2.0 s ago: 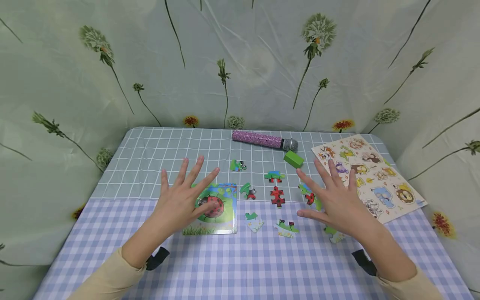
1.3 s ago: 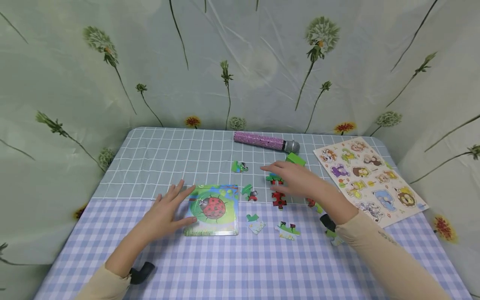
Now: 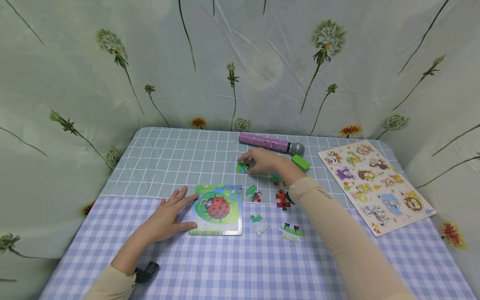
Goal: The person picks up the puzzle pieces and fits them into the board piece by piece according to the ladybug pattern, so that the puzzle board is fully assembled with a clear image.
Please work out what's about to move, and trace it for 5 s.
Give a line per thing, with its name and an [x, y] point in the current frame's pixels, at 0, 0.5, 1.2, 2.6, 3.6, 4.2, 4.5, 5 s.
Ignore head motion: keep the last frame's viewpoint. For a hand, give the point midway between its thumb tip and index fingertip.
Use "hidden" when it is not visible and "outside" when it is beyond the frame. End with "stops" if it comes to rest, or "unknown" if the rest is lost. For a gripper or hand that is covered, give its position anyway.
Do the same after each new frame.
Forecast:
green corner puzzle piece with ladybug antenna: [243, 168] [244, 169] [247, 170] [238, 176] [205, 194] stops
right hand: [241, 168] [242, 170] [246, 171] [238, 177] [210, 197] [205, 198] stops

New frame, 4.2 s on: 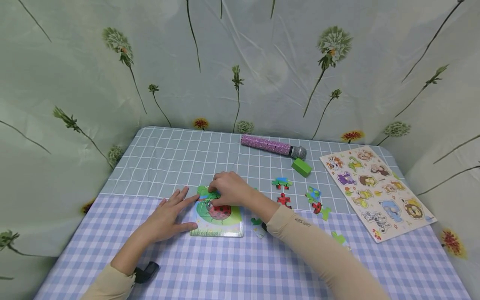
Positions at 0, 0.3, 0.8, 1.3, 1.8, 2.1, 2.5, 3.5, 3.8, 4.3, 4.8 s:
right hand: [207, 199] [206, 199] [203, 199] [203, 199] [209, 189] [228, 181] [247, 176] [278, 180] [278, 183] [279, 185] [279, 187]

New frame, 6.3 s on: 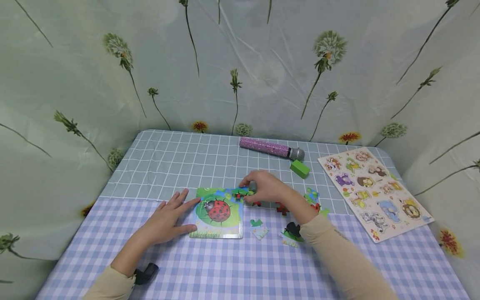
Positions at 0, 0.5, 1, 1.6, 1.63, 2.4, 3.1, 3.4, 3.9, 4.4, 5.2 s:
blue-green edge puzzle piece with red tab: [241, 193] [229, 194] [221, 196] stops
right hand: [240, 195] [227, 197] [218, 199] [214, 202] [214, 202] [215, 202] [214, 203] [215, 203] [215, 203] [218, 200] [255, 191]

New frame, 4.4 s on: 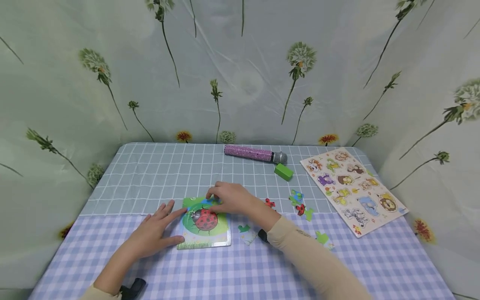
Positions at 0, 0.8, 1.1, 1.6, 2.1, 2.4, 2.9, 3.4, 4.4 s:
right hand: [205, 207] [241, 196] [254, 192] [278, 188] [288, 192] [291, 196] [290, 198] [292, 199] [288, 197]

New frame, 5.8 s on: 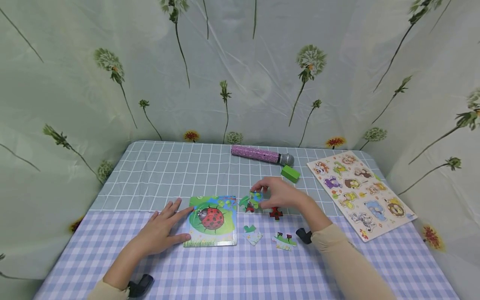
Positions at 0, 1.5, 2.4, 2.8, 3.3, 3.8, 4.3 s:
blue and green corner puzzle piece: [257, 199] [226, 205] stops
right hand: [253, 199] [224, 207] [222, 208] [222, 208] [233, 197] [242, 203] [240, 206]

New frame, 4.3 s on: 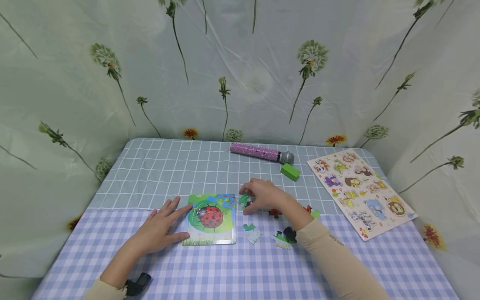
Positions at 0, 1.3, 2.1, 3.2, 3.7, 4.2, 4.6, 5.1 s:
green and red ladybug face puzzle piece: [246, 201] [247, 200] [231, 204] [201, 216] [200, 217] stops
right hand: [239, 205] [244, 202] [231, 207] [200, 220] [197, 220] stops

